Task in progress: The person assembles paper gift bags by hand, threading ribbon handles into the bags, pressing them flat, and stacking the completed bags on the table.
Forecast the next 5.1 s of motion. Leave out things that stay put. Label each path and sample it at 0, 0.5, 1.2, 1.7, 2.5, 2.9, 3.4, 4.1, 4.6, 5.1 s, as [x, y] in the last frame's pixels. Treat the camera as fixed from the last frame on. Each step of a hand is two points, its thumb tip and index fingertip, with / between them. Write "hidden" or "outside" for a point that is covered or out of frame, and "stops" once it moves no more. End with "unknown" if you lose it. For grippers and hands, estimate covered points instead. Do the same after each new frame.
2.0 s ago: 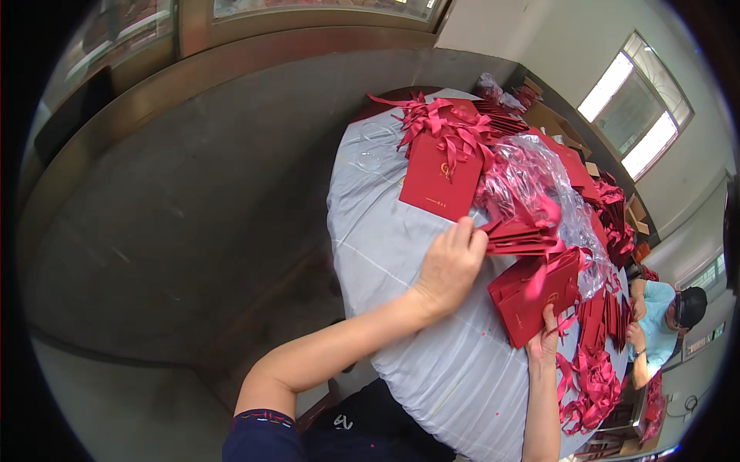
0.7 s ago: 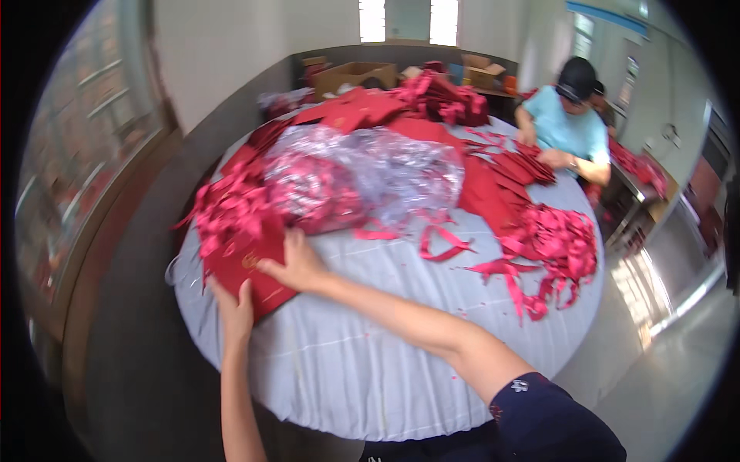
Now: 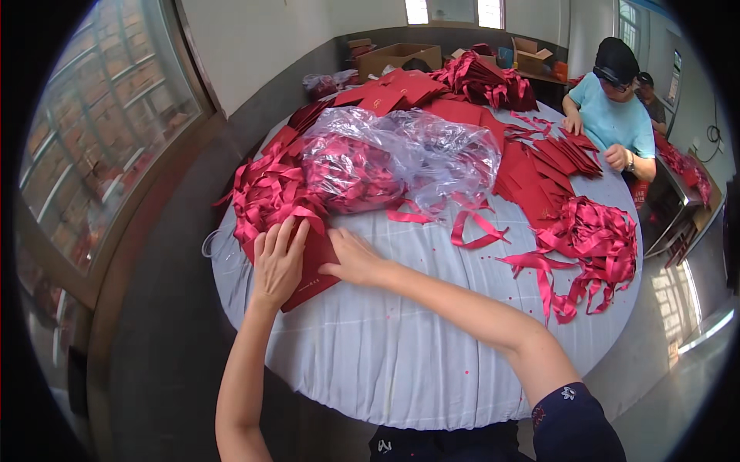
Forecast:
red paper gift bag: hidden hidden [545, 200] [547, 195] [477, 304] [520, 238] [535, 210] [541, 201] [539, 200] [537, 210]
left hand: [298, 248]/[304, 221] [258, 194]/[255, 193] [411, 300]/[427, 295] [455, 304]/[469, 283] [441, 318]/[444, 292] [378, 413]/[375, 403] [399, 418]/[380, 404] [407, 387]/[388, 378] [417, 384]/[392, 365] outside
right hand: [321, 269]/[330, 236] [317, 271]/[328, 244] [516, 211]/[534, 200] [519, 181]/[523, 183] [509, 272]/[506, 262] [559, 215]/[554, 202] [571, 196]/[564, 193] [571, 197]/[565, 188] [570, 196]/[568, 185] [572, 205]/[566, 194]

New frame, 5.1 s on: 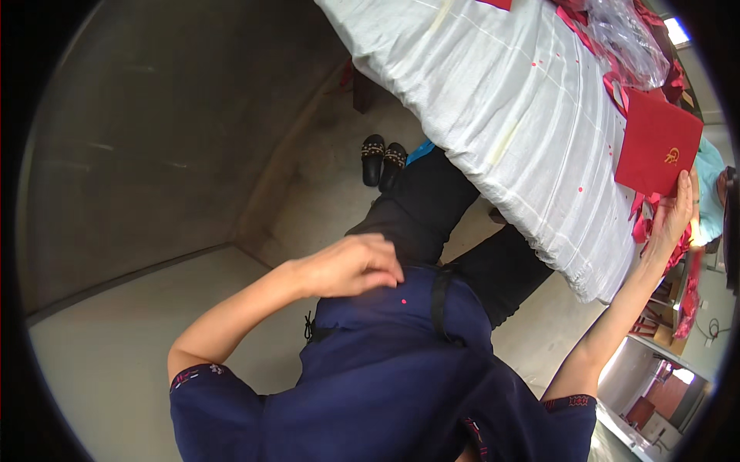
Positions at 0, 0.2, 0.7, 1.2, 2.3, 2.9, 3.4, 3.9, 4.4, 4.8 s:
red paper gift bag: [658, 146] [656, 145] [648, 149] [656, 149] [661, 162] [636, 137] [627, 94] [632, 83] [636, 108] [627, 123]
pink satin ribbon: hidden hidden hidden hidden hidden hidden [652, 193] [625, 137] [683, 173] [674, 148]
left hand: [393, 286]/[400, 280] [394, 305]/[405, 294] [405, 269]/[402, 267] [633, 69]/[644, 72] [655, 135]/[671, 145] [633, 77]/[634, 72] [606, 42]/[610, 38] [606, 35]/[620, 38] [609, 47]/[618, 52] [612, 68]/[618, 78]
right hand: [683, 175]/[682, 165] [682, 177]/[681, 164] [677, 179]/[677, 169] [677, 176]/[678, 170] [656, 173]/[662, 166] [676, 196]/[686, 180] [666, 215]/[667, 207] [608, 139]/[615, 141] [681, 126]/[688, 124] [639, 113]/[645, 113]

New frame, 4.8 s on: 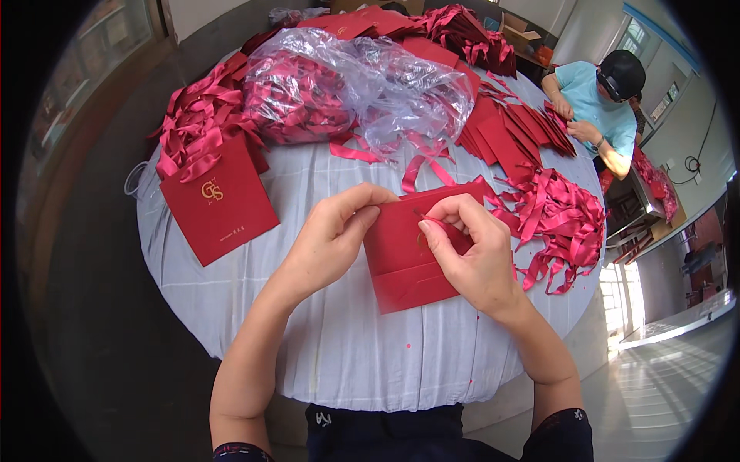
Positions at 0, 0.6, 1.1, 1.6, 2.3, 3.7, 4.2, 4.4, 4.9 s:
red paper gift bag: [422, 248] [420, 257] [454, 218] [448, 209] [438, 200] [425, 240] [450, 245] [453, 241] [418, 243]
pink satin ribbon: [491, 214] [446, 251] [455, 262] [454, 258] [452, 271] [466, 322] [464, 308] [471, 311] [449, 310]
left hand: [375, 210]/[391, 206] [392, 232]/[402, 214] [402, 245]/[426, 226] [403, 249]/[428, 224] [395, 240]/[418, 213] [416, 256]/[425, 232] [404, 244]/[415, 236] [397, 238]/[408, 225] [386, 238]/[386, 220]
right hand: [429, 224]/[435, 218] [420, 239]/[435, 235] [425, 252]/[442, 252] [423, 247]/[430, 248] [417, 242]/[429, 239] [445, 220]/[441, 219] [422, 230]/[419, 226] [412, 230]/[415, 223] [412, 221]/[416, 220]

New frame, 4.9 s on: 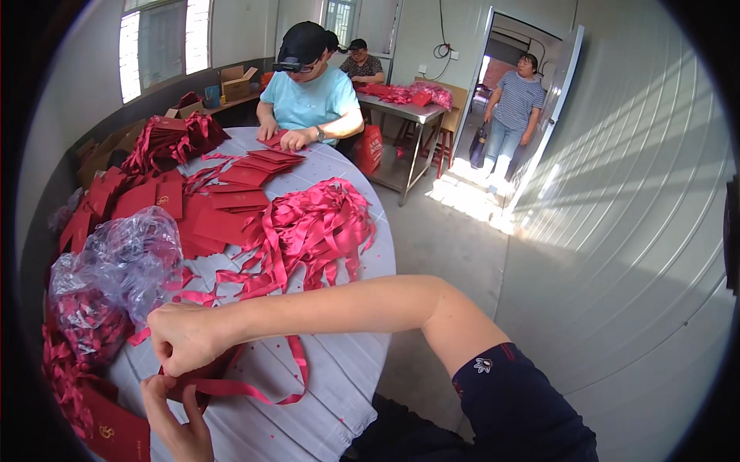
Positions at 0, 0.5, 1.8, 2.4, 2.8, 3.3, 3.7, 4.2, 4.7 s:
red paper gift bag: [199, 375] [207, 370] [181, 364] [205, 364] [205, 377] [222, 380] [221, 381] [191, 362] [205, 368]
pink satin ribbon: [264, 395] [261, 392] [195, 386] [183, 379] [190, 357] [198, 337] [182, 328] [229, 381] [242, 406]
left hand: [181, 389]/[167, 381] [189, 397]/[172, 380] [163, 374]/[152, 363] [164, 370]/[165, 363] [157, 371]/[160, 368] [169, 374]/[168, 371] [177, 361]/[180, 357] [164, 347]/[162, 333] [183, 347]/[180, 338]
right hand: [178, 368]/[184, 362] [156, 361]/[161, 359] [161, 364]/[170, 346] [200, 380]/[198, 371] [220, 338]/[216, 337] [222, 293]/[220, 285] [197, 287]/[190, 277] [193, 327]/[197, 341] [203, 352]/[233, 357]

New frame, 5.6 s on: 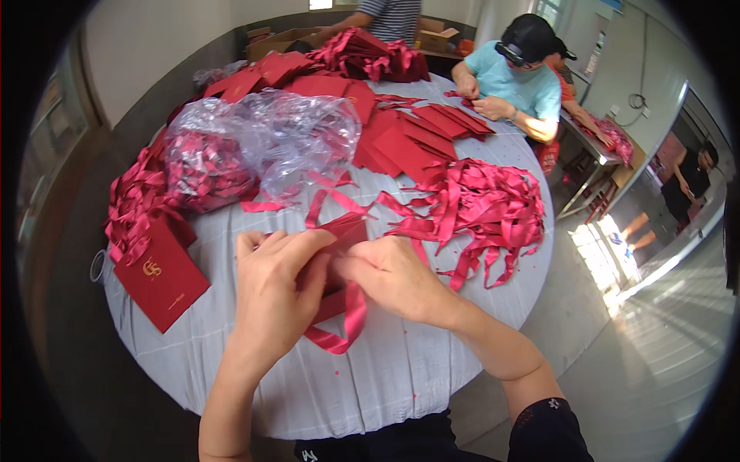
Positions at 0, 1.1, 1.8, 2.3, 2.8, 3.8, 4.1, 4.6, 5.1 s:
red paper gift bag: [333, 263] [342, 259] [335, 275] [337, 276] [335, 281] [338, 287] [342, 283] stops
pink satin ribbon: [345, 333] [335, 334] [353, 323] [360, 320] [359, 319] [365, 320] [346, 253] [338, 260] [341, 236]
left hand: [317, 257]/[325, 243] [322, 253]/[331, 240] [321, 260]/[330, 246] [324, 261]/[329, 244] [329, 268]/[327, 247] [326, 276]/[328, 266] [325, 281]/[329, 268] [364, 314]/[335, 262] [332, 272]/[332, 264]
right hand: [340, 262]/[351, 277] [336, 265]/[341, 275] [337, 258]/[358, 292] [347, 252]/[371, 236] [355, 264]/[357, 236] [327, 241]/[329, 246] [347, 154]/[335, 169] [334, 236]/[328, 244] [333, 219]/[328, 231]

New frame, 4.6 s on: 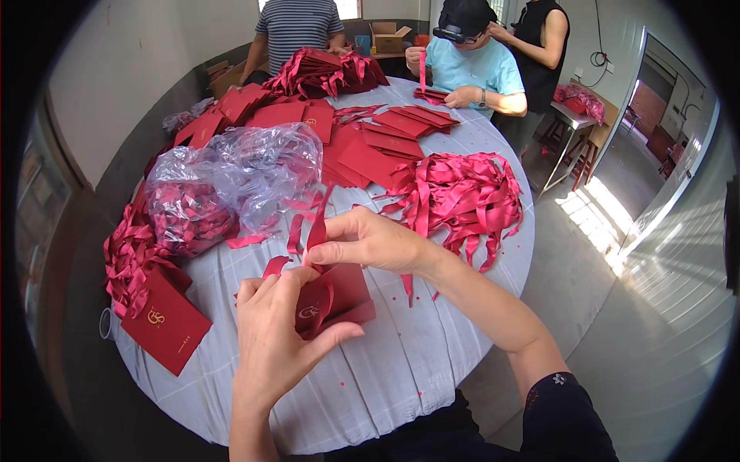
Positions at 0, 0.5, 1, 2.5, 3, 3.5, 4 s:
red paper gift bag: [326, 300] [331, 299] [331, 303] [331, 326] [338, 334] [337, 366] [339, 367]
pink satin ribbon: [320, 277] [319, 255] [327, 263] [332, 312] [324, 309] [316, 330] [323, 332]
left hand: [352, 323]/[315, 280] [316, 290]/[313, 283] [316, 292]/[315, 285] [264, 291]/[282, 302] [276, 276]/[277, 286] [279, 306]/[274, 314] [282, 308]/[277, 317]
right hand: [311, 256]/[309, 264] [308, 241]/[307, 252] [316, 250]/[313, 255] [329, 246]/[333, 258] [332, 245]/[330, 259] [325, 292]/[333, 299] [338, 258]/[350, 260]

